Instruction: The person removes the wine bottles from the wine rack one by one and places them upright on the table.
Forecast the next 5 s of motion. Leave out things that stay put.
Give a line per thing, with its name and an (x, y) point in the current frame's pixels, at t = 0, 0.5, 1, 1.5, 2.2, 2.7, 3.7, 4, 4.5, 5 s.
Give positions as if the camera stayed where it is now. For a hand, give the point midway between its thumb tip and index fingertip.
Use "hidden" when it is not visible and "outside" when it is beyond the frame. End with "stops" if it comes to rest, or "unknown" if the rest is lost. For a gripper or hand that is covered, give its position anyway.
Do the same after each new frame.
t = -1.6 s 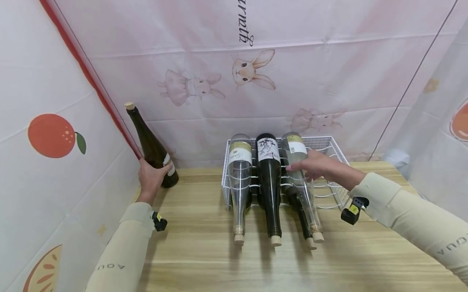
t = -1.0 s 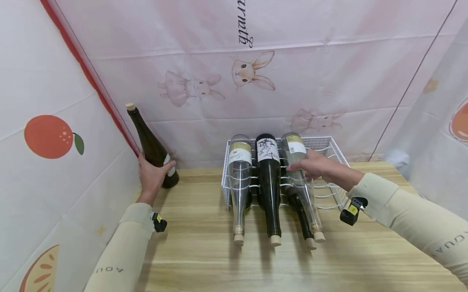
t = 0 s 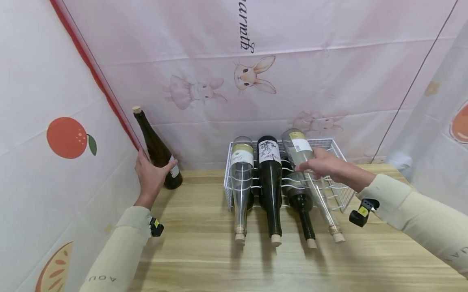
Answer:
clear glass bottle with white and gold label: (309, 174) (313, 166) (319, 159) (324, 149) (329, 139) (318, 140) (299, 148) (296, 149) (293, 148) (289, 147)
left hand: (156, 153) (159, 151) (162, 149) (180, 144) (211, 143) (233, 144) (258, 148) (263, 150) (265, 150) (260, 149)
right hand: (296, 166) (301, 157) (306, 148) (309, 140) (308, 136) (297, 136) (273, 148) (271, 153) (269, 157) (266, 156)

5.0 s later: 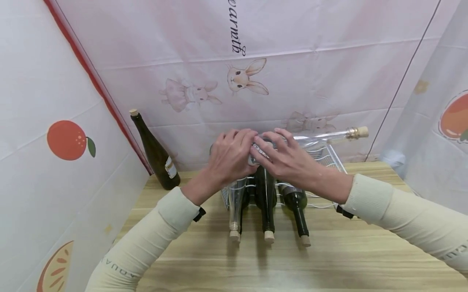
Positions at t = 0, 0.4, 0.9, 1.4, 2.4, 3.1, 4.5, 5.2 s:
clear glass bottle with white and gold label: (279, 146) (275, 144) (248, 138) (207, 135) (186, 148) (185, 155) (178, 160) (177, 162)
left hand: (252, 149) (248, 148) (230, 150) (206, 150) (189, 154) (186, 162) (180, 167) (178, 170)
right hand: (258, 156) (253, 160) (255, 162) (267, 149) (264, 165) (257, 165) stops

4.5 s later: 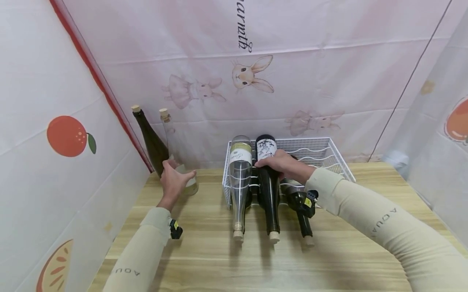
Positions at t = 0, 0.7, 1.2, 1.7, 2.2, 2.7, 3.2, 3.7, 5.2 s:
dark green bottle with illustrated white label: (268, 177) (270, 177) (271, 176) (274, 176) (283, 172) (292, 169) (299, 168) (305, 165) (308, 156)
left hand: (182, 165) (180, 168) (180, 168) (181, 166) (179, 167) (177, 166) (175, 162) (175, 161) (216, 155)
right hand: (258, 165) (259, 165) (260, 164) (262, 163) (270, 160) (278, 160) (282, 159) (284, 157) (285, 148)

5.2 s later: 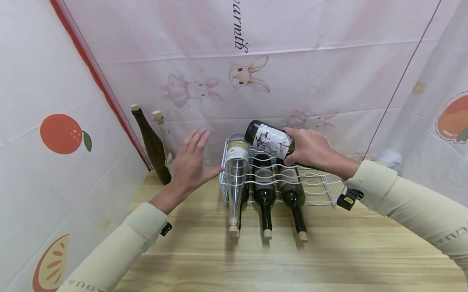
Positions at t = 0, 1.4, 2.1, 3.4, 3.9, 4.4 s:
dark green bottle with illustrated white label: (301, 152) (298, 150) (293, 146) (290, 139) (272, 127) (243, 125)
left hand: (213, 152) (251, 149) (263, 151) (259, 151) (243, 143) (222, 145)
right hand: (280, 146) (270, 144) (265, 148) (259, 152) (254, 155) (250, 161)

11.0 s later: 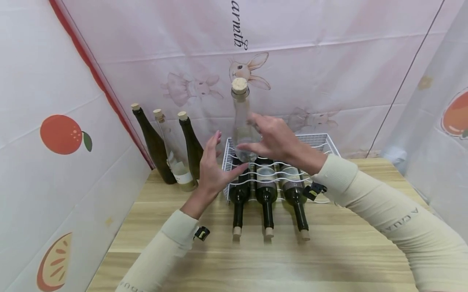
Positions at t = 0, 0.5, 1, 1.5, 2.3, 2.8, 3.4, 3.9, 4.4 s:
clear glass bottle with white and gold label: (244, 128) (245, 122) (245, 121) (234, 127) (177, 140) (160, 156) (165, 174) (167, 176) (170, 176)
left hand: (231, 148) (239, 141) (241, 141) (232, 142) (184, 152) (166, 165) (168, 181) (170, 183) (172, 183)
right hand: (238, 136) (237, 135) (237, 137) (241, 133) (277, 156) (293, 162) (317, 153) (335, 152) (335, 161)

